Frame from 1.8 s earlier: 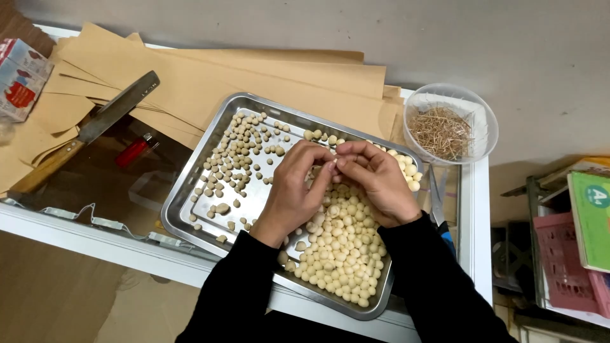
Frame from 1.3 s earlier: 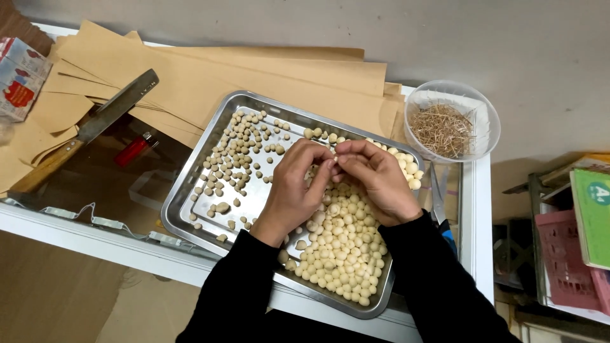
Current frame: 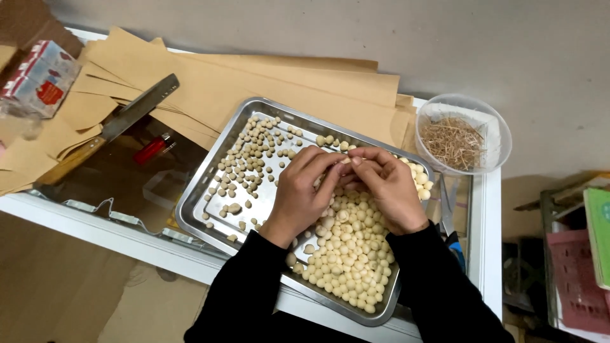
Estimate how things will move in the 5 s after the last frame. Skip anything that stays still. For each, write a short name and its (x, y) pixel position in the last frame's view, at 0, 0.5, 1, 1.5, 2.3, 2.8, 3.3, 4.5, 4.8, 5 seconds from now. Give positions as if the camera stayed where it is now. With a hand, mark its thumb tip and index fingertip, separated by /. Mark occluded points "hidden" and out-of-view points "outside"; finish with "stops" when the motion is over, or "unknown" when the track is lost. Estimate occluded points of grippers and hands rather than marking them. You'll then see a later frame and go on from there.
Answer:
left hand: (341, 165)/(346, 156) (198, 179)/(208, 192) (221, 187)/(232, 177) (293, 189)/(289, 186) (355, 157)/(358, 154) (337, 145)/(348, 139) (352, 161)/(357, 156) stops
right hand: (354, 161)/(350, 153) (379, 149)/(372, 148) (376, 151)/(369, 151) (388, 147)/(381, 147) (357, 164)/(354, 158) (362, 162)/(360, 150) (355, 174)/(353, 146) (365, 162)/(353, 155) (363, 164)/(352, 157) (360, 165)/(355, 157)

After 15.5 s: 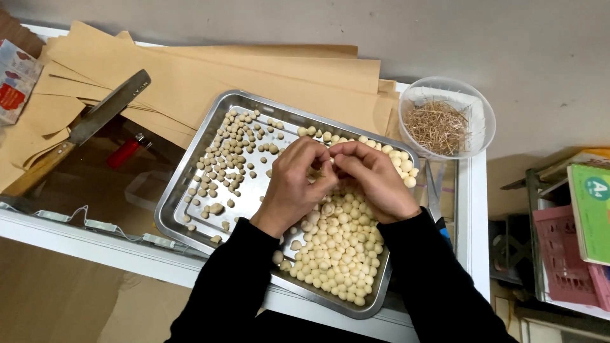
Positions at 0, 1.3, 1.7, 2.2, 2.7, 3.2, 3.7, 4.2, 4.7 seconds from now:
left hand: (329, 162)/(325, 165) (330, 160)/(331, 161) (329, 161)/(334, 155) (329, 161)/(330, 162) (330, 160)/(332, 157) (327, 160)/(334, 150) (328, 161)/(327, 161) (330, 160)/(333, 154) (328, 163)/(333, 159)
right hand: (338, 153)/(327, 149) (340, 156)/(334, 145) (340, 158)/(336, 143) (339, 157)/(333, 144) (341, 156)/(335, 142) (342, 157)/(341, 141) (340, 156)/(334, 143) stops

